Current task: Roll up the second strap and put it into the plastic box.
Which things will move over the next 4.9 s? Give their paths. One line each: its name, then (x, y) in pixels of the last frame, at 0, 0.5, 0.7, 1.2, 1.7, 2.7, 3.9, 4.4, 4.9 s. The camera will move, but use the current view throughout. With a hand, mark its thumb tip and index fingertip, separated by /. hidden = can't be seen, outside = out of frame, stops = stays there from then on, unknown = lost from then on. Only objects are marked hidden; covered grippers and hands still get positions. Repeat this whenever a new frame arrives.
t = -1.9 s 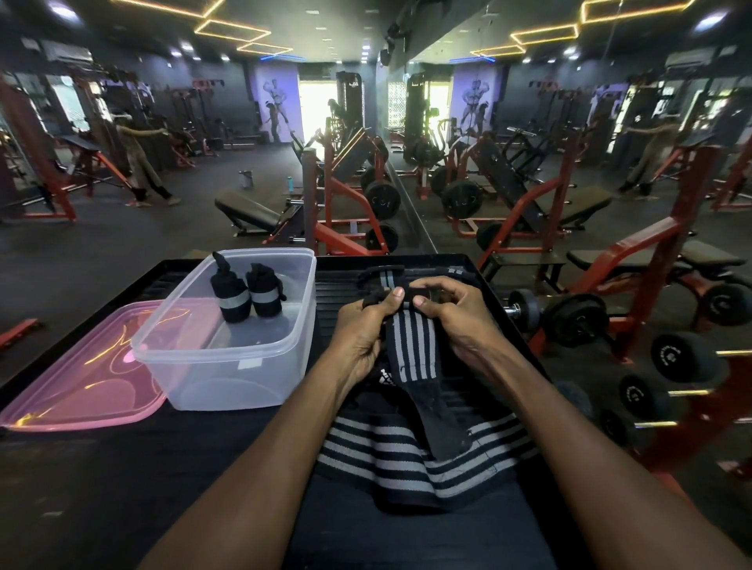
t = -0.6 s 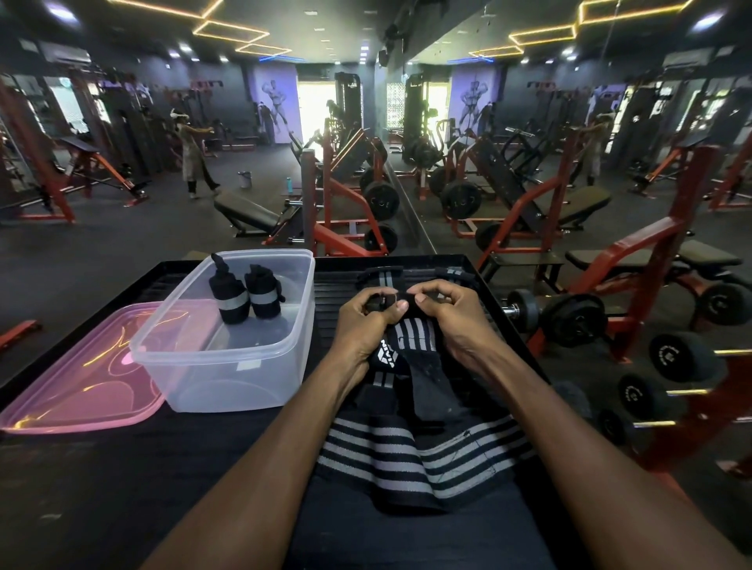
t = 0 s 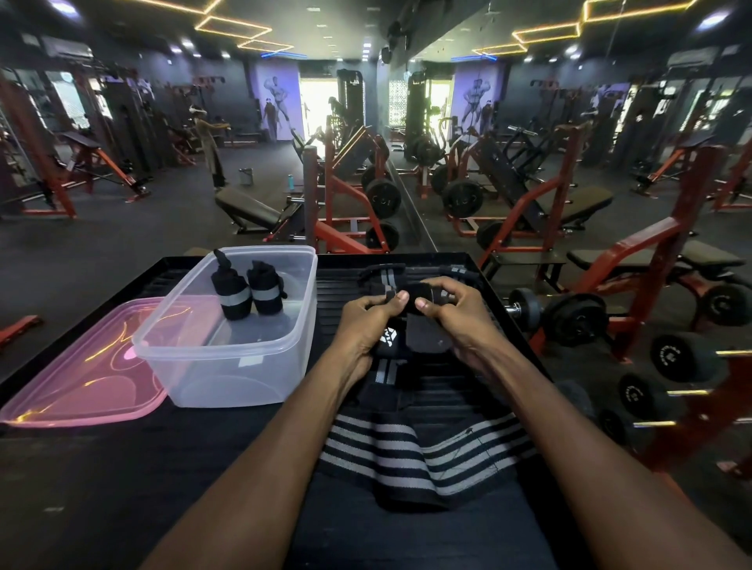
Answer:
black wrist wrap with four grey stripes: (418, 310) (419, 308) (420, 310) (419, 302) (416, 295) (405, 300) (472, 308) hidden hidden
black wrist wrap with four grey stripes: (419, 463) (419, 463) (419, 463) (419, 463) (419, 463) (419, 463) (419, 463) (419, 463) (430, 417)
left hand: (412, 296)/(401, 301) (410, 294)/(404, 299) (410, 301)/(404, 295) (412, 293)/(411, 295) (411, 293)/(407, 295) (401, 312)/(405, 290) (392, 311)/(408, 307) (390, 339)/(404, 341) (377, 340)/(383, 342)
right hand: (416, 301)/(417, 289) (417, 298)/(414, 293) (417, 297)/(411, 292) (417, 298)/(418, 285) (421, 297)/(415, 288) (409, 301)/(412, 293) (465, 319)/(486, 303) (413, 346)/(422, 356) (402, 362)/(405, 377)

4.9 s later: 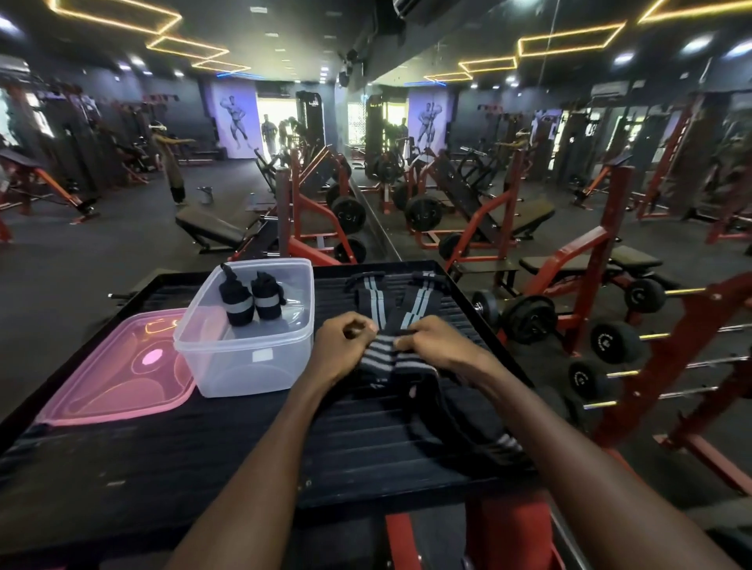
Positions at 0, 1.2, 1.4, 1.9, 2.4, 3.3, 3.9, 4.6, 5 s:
black wrist wrap with four grey stripes: (421, 382) (427, 376) (418, 367) (415, 363) (384, 375) (378, 386) stops
left hand: (374, 329)/(379, 331) (394, 304)/(397, 304) (391, 321)/(391, 301) (377, 298)/(382, 316) (368, 299)/(379, 288) (381, 299)/(380, 291) (379, 296)/(380, 297) (377, 297)/(378, 292) (384, 291)/(388, 285)
right hand: (396, 343)/(400, 354) (404, 293)/(391, 304) (399, 296)/(389, 301) (414, 297)/(407, 288) (397, 284)/(391, 286) (389, 292)/(389, 291) (394, 303)/(389, 293) (389, 301)/(388, 292) (396, 292)/(397, 291)

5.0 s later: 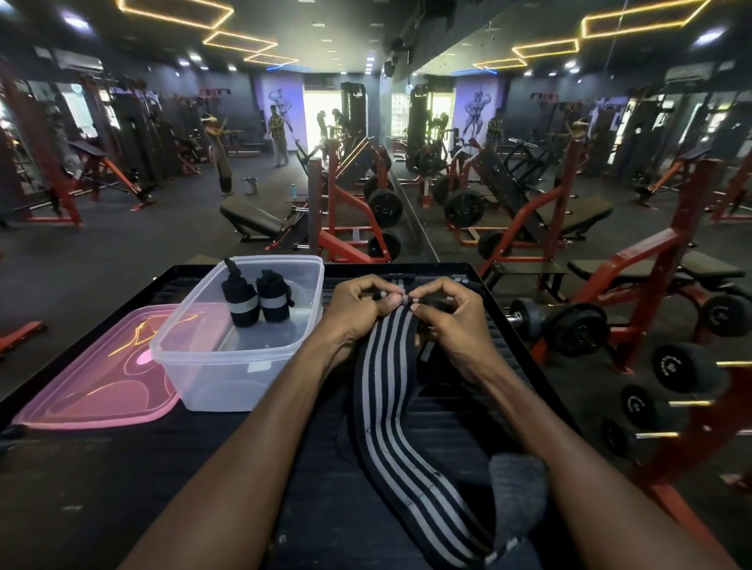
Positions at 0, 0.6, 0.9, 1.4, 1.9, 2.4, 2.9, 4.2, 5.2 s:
black wrist wrap with four grey stripes: (385, 423) (390, 421) (393, 418) (399, 416) (418, 420) (420, 411) (421, 411) (418, 401) (408, 380)
left hand: (398, 301)/(403, 294) (396, 312)/(402, 298) (396, 304)/(401, 297) (401, 301)/(404, 297) (396, 297)/(404, 304) (401, 294)/(407, 299) (402, 298)/(407, 303) (403, 312)/(406, 305) (402, 307)/(407, 311)

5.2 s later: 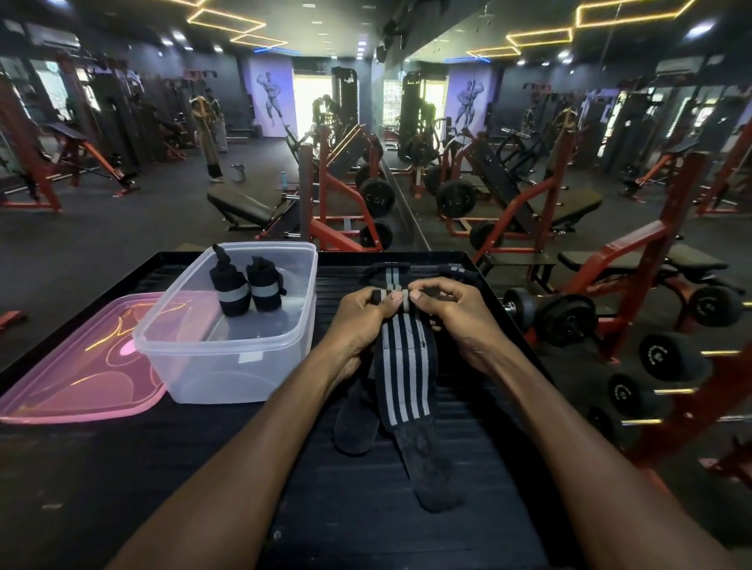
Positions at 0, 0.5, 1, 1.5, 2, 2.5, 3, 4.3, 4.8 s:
black wrist wrap with four grey stripes: (405, 370) (404, 359) (403, 355) (403, 348) (402, 339) (407, 329) (403, 318) (400, 306) (400, 302)

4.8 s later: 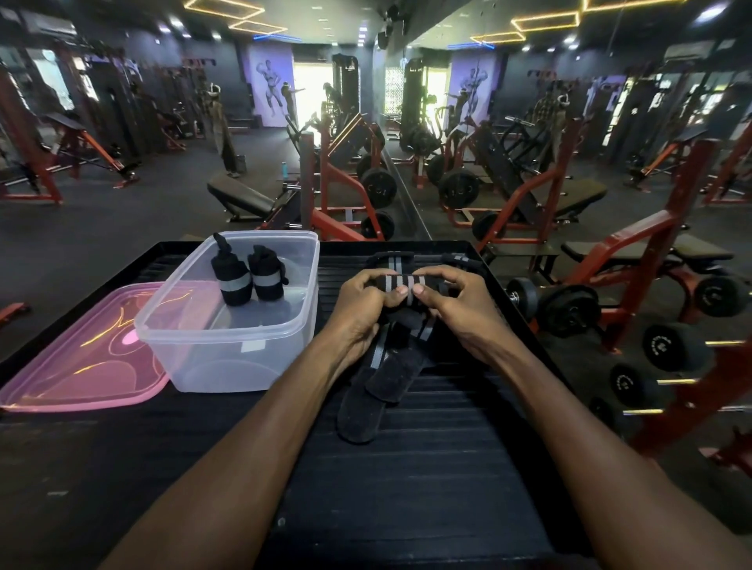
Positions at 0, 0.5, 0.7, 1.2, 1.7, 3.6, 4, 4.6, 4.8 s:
black wrist wrap with four grey stripes: (404, 290) (408, 290) (415, 286) (414, 283) (408, 281) (227, 298) stops
right hand: (412, 289)/(412, 276) (406, 290)/(409, 291) (416, 293)/(416, 280) (416, 288)/(419, 273) (407, 294)/(418, 272) (220, 296)/(226, 278) (207, 292)/(221, 265) (354, 276)/(359, 283) (414, 309)/(425, 302)

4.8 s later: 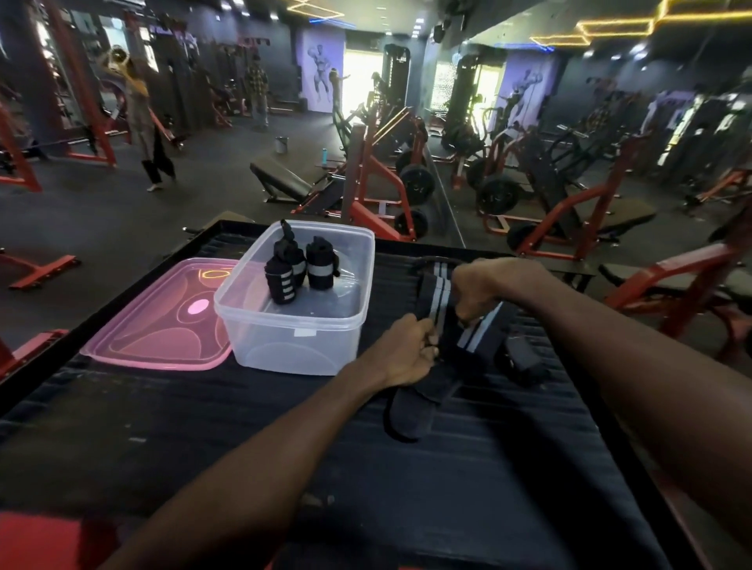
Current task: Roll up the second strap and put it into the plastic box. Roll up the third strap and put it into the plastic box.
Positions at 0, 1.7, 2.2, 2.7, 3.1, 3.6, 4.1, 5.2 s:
black wrist wrap with four grey stripes: (522, 360) (310, 279) (302, 278) (311, 277) stops
black wrist wrap with two grey stripes: (478, 333) (478, 333) (478, 333) (478, 333) (476, 342) (501, 356) (538, 416) (534, 421)
black wrist wrap with two grey stripes: (437, 320) (437, 320) (437, 320) (437, 320) (436, 328) (440, 345) (415, 372) (409, 384)
right hand: (466, 319)/(479, 314) (315, 284)/(309, 264) (312, 270)/(305, 261) (374, 230)/(369, 236) (449, 311)/(479, 304) (462, 321)/(479, 320) (466, 381)/(479, 379) (478, 319)/(483, 314)

